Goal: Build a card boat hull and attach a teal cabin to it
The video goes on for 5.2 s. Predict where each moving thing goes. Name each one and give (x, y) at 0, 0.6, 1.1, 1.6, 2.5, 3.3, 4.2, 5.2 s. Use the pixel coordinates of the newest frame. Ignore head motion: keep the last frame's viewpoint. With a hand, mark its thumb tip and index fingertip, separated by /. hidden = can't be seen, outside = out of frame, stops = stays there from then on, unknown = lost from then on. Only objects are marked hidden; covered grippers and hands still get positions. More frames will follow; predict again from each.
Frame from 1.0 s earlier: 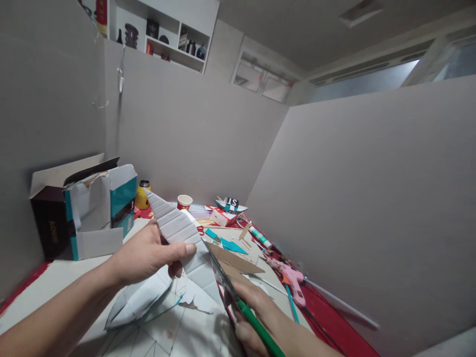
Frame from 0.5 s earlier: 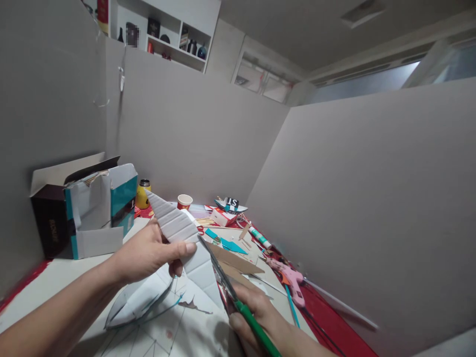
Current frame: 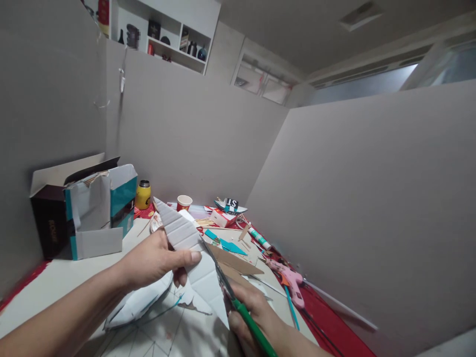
white pointed card deck piece: (195, 262) (199, 267) (202, 273) (211, 302) (160, 210) (171, 211) (153, 290) (149, 300)
white and teal card boat hull: (141, 301) (141, 301) (141, 301) (141, 301) (141, 301) (141, 301) (147, 312) (150, 313)
green and orange scissors: (234, 299) (235, 298) (234, 301) hidden hidden (236, 263) stops
left hand: (206, 256)/(191, 270) (204, 249)/(193, 264) (207, 253)/(196, 269) (217, 275)/(207, 290) (162, 206)/(161, 201) (173, 214)/(162, 206) (139, 287)/(146, 292) (135, 302)/(139, 302)

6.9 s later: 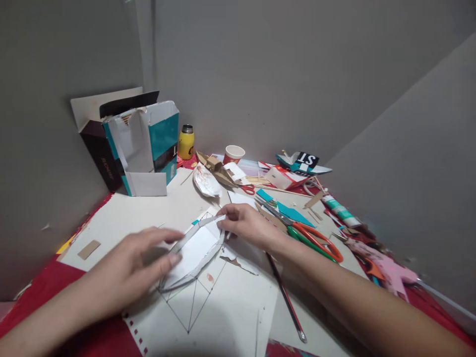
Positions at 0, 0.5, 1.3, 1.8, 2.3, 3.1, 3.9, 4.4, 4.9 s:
white pointed card deck piece: (195, 251) (195, 264) (188, 250) (190, 236) (183, 227) (178, 269) (177, 256) (190, 247) (200, 260)
white and teal card boat hull: (195, 256) (197, 267) (187, 251) (190, 238) (183, 229) (189, 256) (188, 251) (191, 254) (202, 265)
left hand: (180, 253)/(186, 239) (221, 232)/(219, 222) (200, 200)/(209, 197) (195, 200)/(216, 214) (182, 193)/(204, 207) (198, 211)/(205, 236) (199, 209)/(205, 234) (193, 201)/(218, 228) (201, 206)/(211, 217)
right hand: (220, 225)/(216, 223) (225, 214)/(215, 209) (210, 213)/(215, 222) (211, 204)/(214, 210) (220, 207)/(215, 201) (179, 267)/(181, 267) (177, 268)/(181, 267) (226, 196)/(216, 198) (224, 204)/(232, 223)

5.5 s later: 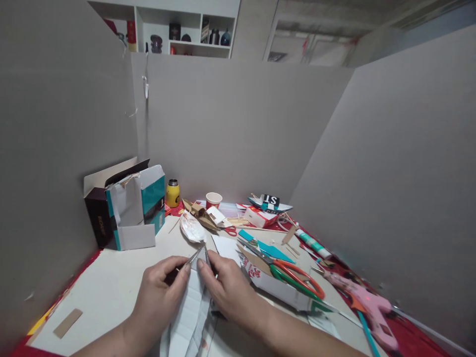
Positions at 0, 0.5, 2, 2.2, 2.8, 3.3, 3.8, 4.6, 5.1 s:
white pointed card deck piece: (188, 312) (191, 325) (189, 312) (188, 314) (190, 328) (191, 330) (206, 327) (204, 296) (209, 276)
white and teal card boat hull: (190, 314) (192, 327) (190, 316) (189, 319) (191, 331) (192, 333) (208, 335) (205, 301) (209, 284)
left hand: (192, 267)/(196, 264) (194, 274)/(198, 271) (190, 270)/(193, 276) (191, 266)/(197, 266) (190, 265)/(194, 285) (188, 264)/(185, 284) (183, 245)/(193, 258) (185, 255)/(183, 248) (180, 243)/(188, 243)
right hand: (199, 261)/(202, 275) (198, 263)/(197, 277) (196, 267)/(192, 270) (198, 261)/(188, 255) (195, 272)/(183, 268) (193, 277)/(186, 278) (197, 270)/(186, 262) (207, 286)/(188, 257) (204, 251)/(193, 244)

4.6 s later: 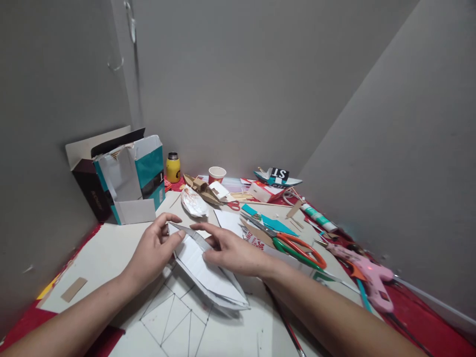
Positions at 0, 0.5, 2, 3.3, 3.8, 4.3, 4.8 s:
white pointed card deck piece: (205, 268) (211, 249) (200, 232) (191, 292) (188, 282) (186, 287) (187, 294)
white and teal card boat hull: (206, 273) (210, 257) (201, 237) (192, 294) (190, 284) (187, 289) (189, 296)
left hand: (185, 229)/(183, 223) (179, 218)/(188, 217) (194, 259)/(191, 225) (198, 245)/(194, 228) (189, 240)/(195, 234) (191, 240)/(197, 240) (195, 246)/(201, 237)
right hand: (208, 258)/(188, 231) (205, 225)/(194, 218) (211, 212)/(208, 212) (197, 246)/(188, 242) (199, 243)/(202, 254) (197, 243)/(198, 257) (201, 241)/(204, 251)

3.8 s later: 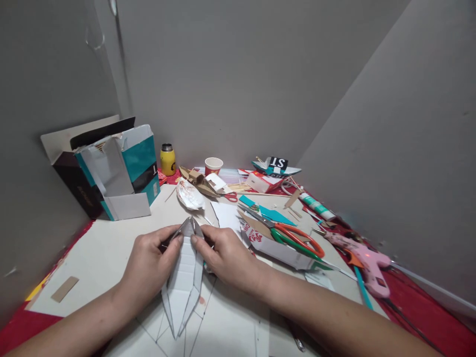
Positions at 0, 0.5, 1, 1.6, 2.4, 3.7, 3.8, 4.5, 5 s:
white pointed card deck piece: (182, 280) (180, 285) (180, 292) (178, 297) (181, 294) (187, 294) (187, 292) (185, 292) (180, 292)
white and teal card boat hull: (184, 282) (181, 287) (182, 294) (180, 299) (182, 296) (188, 297) (188, 295) (186, 294) (182, 295)
left hand: (182, 236)/(189, 229) (185, 236)/(191, 235) (189, 241)/(196, 232) (187, 242)/(193, 230) (186, 234)/(192, 253) (185, 231)/(198, 222) (187, 230)/(201, 221) (190, 230)/(199, 222) (177, 227)/(180, 221)
right hand: (193, 238)/(196, 249) (191, 238)/(193, 253) (195, 236)/(198, 247) (195, 236)/(194, 244) (194, 242)/(202, 258) (193, 240)/(191, 249) (192, 240)/(189, 249) (189, 238)/(187, 252) (177, 243)/(180, 241)

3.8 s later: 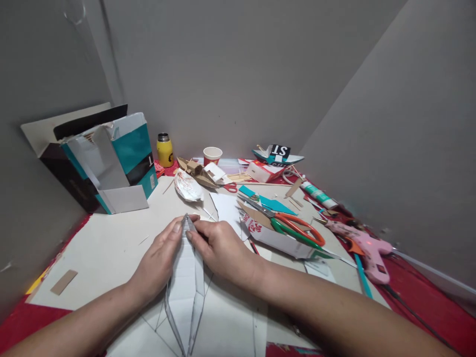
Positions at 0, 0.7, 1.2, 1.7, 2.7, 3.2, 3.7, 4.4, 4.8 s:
white pointed card deck piece: (184, 285) (182, 284) (177, 284) (161, 262) (156, 259) (155, 263) (156, 268) (164, 299) (173, 317)
white and teal card boat hull: (185, 288) (183, 286) (179, 287) (163, 266) (158, 264) (157, 267) (158, 271) (166, 305) (175, 323)
green and orange scissors: (284, 222) (284, 222) (284, 222) (284, 222) (275, 215) (272, 200) (265, 200) (278, 209) (278, 209)
brown and white card hull with red print: (277, 237) (277, 237) (277, 237) (273, 233) (264, 226) (252, 200) (245, 201) (251, 197) (251, 197)
left hand: (183, 223)/(197, 214) (186, 223)/(196, 214) (172, 220)/(176, 214) (162, 213)/(170, 215) (166, 215)/(172, 216) (166, 216)/(172, 216) (163, 213)/(173, 218) (178, 225)/(194, 220) (187, 230)/(207, 245)
right hand: (189, 233)/(186, 242) (186, 231)/(183, 245) (173, 236)/(177, 234) (259, 257)/(250, 253) (291, 250)/(291, 244) (265, 216)/(267, 213) (244, 221)/(241, 212) (188, 238)/(183, 224) (202, 253)/(182, 242)

